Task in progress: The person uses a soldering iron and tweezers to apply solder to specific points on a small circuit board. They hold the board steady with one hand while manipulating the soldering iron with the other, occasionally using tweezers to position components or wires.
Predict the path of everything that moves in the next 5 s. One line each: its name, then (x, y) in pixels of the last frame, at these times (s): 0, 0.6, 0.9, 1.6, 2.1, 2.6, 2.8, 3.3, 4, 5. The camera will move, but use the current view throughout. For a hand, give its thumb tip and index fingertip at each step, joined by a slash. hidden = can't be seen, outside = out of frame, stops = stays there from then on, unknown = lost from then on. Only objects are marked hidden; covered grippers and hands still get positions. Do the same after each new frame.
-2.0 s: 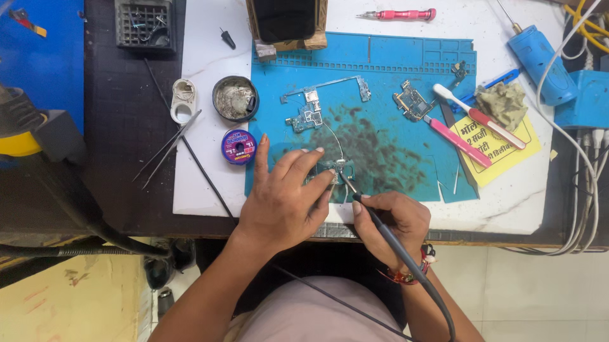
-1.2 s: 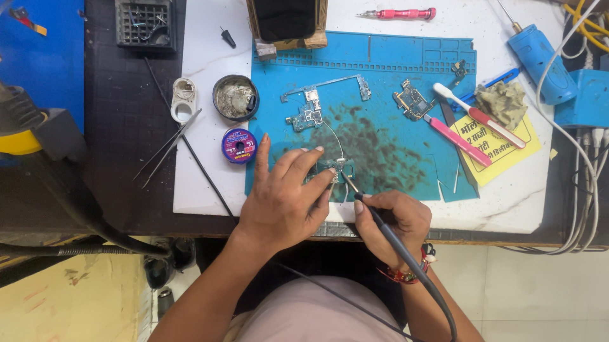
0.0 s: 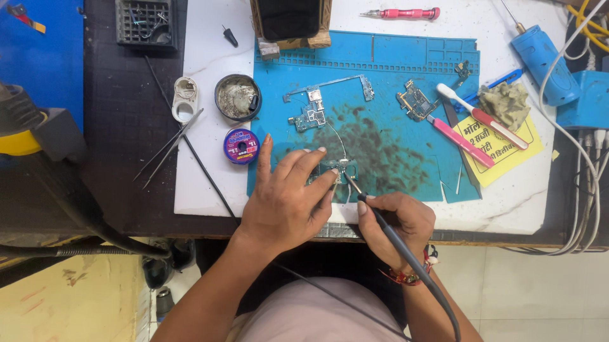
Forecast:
right hand: (363, 202)/(372, 200) (362, 201)/(372, 198) (362, 200)/(371, 198) (365, 201)/(372, 198) (365, 199)/(374, 197) (367, 199)/(376, 196) (365, 199)/(373, 196) (367, 200)/(374, 196) (381, 209)/(383, 201) (365, 196)/(374, 196)

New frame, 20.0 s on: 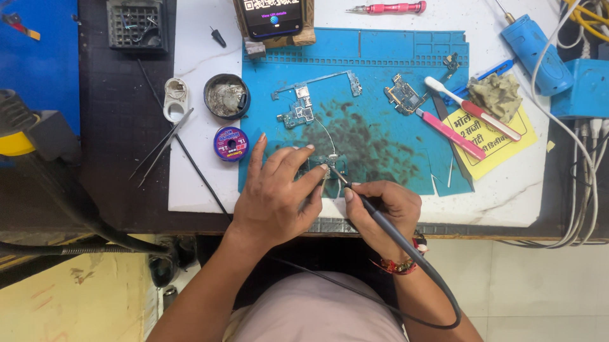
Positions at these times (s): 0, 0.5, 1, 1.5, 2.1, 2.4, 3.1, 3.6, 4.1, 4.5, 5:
dark grey soldering iron: (379, 218) (379, 218) (379, 218) (378, 218) (378, 217) (379, 217) (377, 216) (381, 216) (371, 208) (360, 203) (390, 201)
small green circuit board: (324, 164) (323, 165) (324, 165) (323, 165) (323, 165) (324, 165) (323, 164) (324, 164) (325, 167) (320, 164) (321, 152)
left hand: (318, 190)/(322, 169) (317, 190)/(321, 169) (317, 191)/(321, 169) (317, 190)/(321, 169) (317, 190)/(321, 169) (317, 190)/(321, 169) (318, 190)/(322, 169) (317, 190)/(321, 169) (320, 194)/(308, 186) (315, 187)/(305, 177) (320, 190)/(316, 168)
right hand: (351, 190)/(357, 187) (351, 189)/(357, 187) (352, 189)/(358, 187) (351, 190)/(357, 188) (351, 189)/(357, 187) (351, 188)/(358, 185) (349, 188)/(356, 183) (355, 185)/(363, 182) (348, 185)/(357, 159) (338, 188)/(351, 161) (369, 187)/(386, 160)

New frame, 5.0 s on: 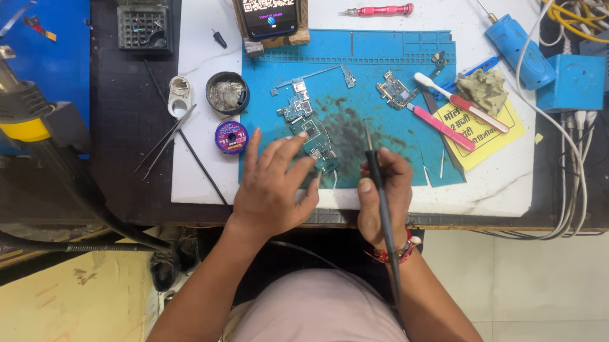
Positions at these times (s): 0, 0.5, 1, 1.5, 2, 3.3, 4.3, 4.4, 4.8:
dark grey soldering iron: (381, 190) (375, 209) (373, 209) stops
right hand: (361, 176)/(376, 151) (350, 183)/(358, 179) (347, 181)/(356, 180) stops

